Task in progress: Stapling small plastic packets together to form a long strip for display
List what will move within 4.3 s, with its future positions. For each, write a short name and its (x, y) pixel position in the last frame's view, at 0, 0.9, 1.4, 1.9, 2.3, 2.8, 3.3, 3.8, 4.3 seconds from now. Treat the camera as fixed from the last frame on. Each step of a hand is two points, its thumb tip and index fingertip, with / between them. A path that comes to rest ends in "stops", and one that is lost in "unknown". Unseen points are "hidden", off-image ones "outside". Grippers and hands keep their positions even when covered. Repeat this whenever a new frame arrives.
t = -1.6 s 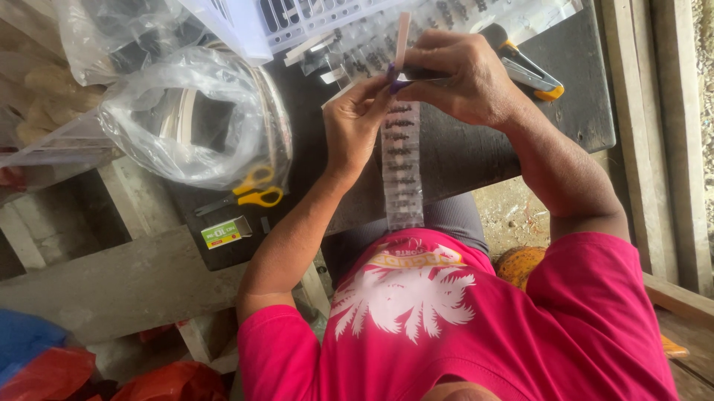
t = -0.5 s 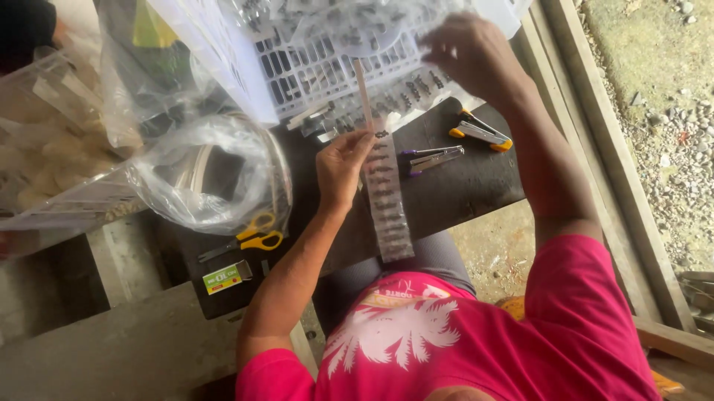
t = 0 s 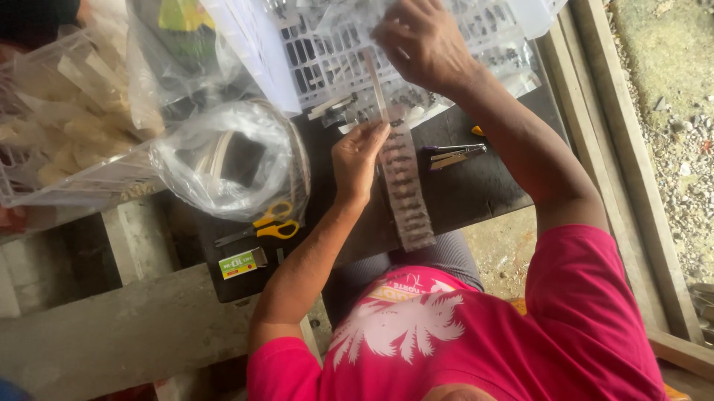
small clear packet with dark contents: hidden hidden (417, 104) (408, 119) (408, 120) (407, 123) stops
left hand: (385, 129)/(387, 123) (390, 131)/(391, 124) (397, 135)/(397, 130) (400, 138)/(400, 133) (400, 137)/(404, 133) (401, 134)/(400, 125) (401, 134)/(402, 127) (387, 128)/(396, 121) (400, 136)/(399, 128)
right hand: (374, 36)/(378, 36) (387, 88)/(377, 63) (420, 86)/(420, 90) (406, 111)/(405, 107) (402, 107)/(411, 116) (402, 115)/(405, 118) stops

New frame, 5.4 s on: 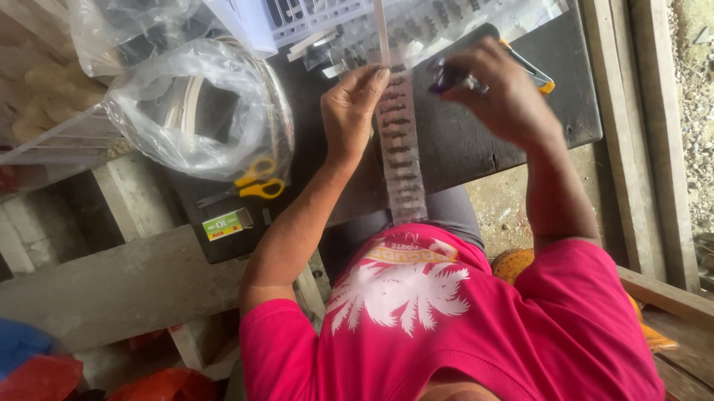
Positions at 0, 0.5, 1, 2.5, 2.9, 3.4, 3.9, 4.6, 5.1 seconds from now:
small purple stapler: (456, 78) (429, 27) (424, 61) (416, 65) (416, 65) (412, 66) (442, 97) (453, 95) (453, 95)
small clear packet with dark contents: (395, 67) (394, 67) hidden hidden hidden hidden (388, 66) (376, 59) (376, 62)
left hand: (384, 77)/(388, 69) (385, 82)/(386, 70) (392, 82)/(392, 71) (388, 83)/(388, 67) (391, 83)/(388, 67) (389, 85)/(388, 66) (377, 77)/(379, 69) (366, 72)/(369, 65) (367, 73)/(371, 67)
right hand: (444, 95)/(447, 67) (417, 55)/(404, 27) (411, 90)/(397, 47) (394, 83)/(385, 58) (393, 83)/(387, 61) (387, 81)/(384, 63) (433, 123)/(425, 77) outside outside

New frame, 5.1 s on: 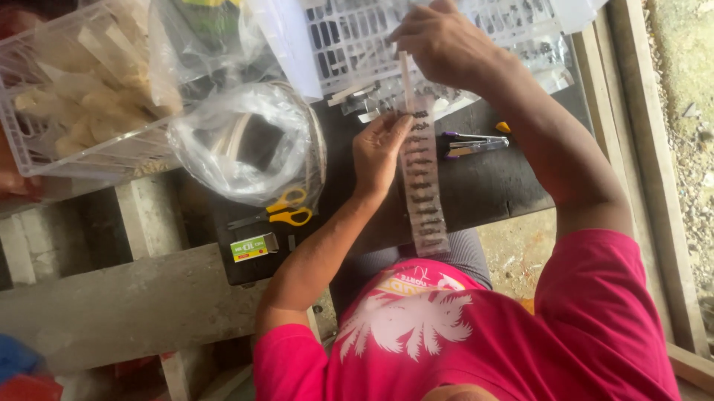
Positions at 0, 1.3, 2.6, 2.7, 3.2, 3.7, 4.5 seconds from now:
small clear packet with dark contents: hidden (452, 85) (437, 114) (435, 114) (435, 117) (455, 88) (438, 112)
left hand: (409, 121)/(411, 117) (417, 122)/(418, 116) (426, 130)/(431, 123) (415, 129)/(426, 123) (428, 128)/(430, 121) (424, 123)/(426, 116) (420, 124)/(427, 117)
right hand: (417, 32)/(400, 59) (453, 77)/(449, 65) (429, 105)/(439, 106) (430, 105)/(439, 107) (428, 110)/(436, 110) (465, 77)/(475, 94) (436, 104)/(434, 103)

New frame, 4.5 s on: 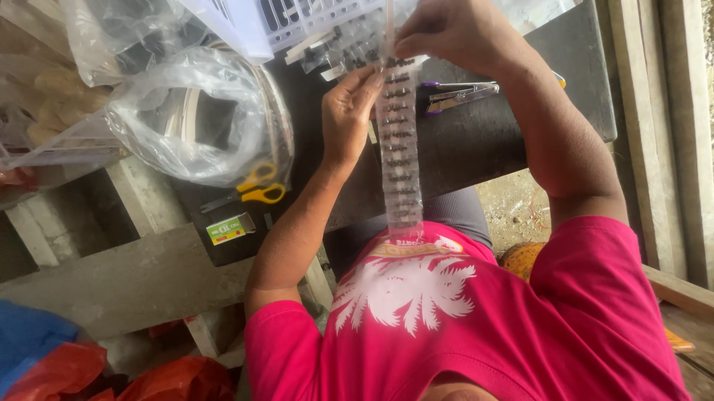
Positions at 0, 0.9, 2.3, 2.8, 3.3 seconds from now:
small clear packet with dark contents: (403, 60) (399, 69) stops
right hand: (399, 50)/(398, 49) (396, 58)/(397, 57) (389, 55)/(401, 60) (388, 58)/(403, 64) (389, 62)/(399, 61)

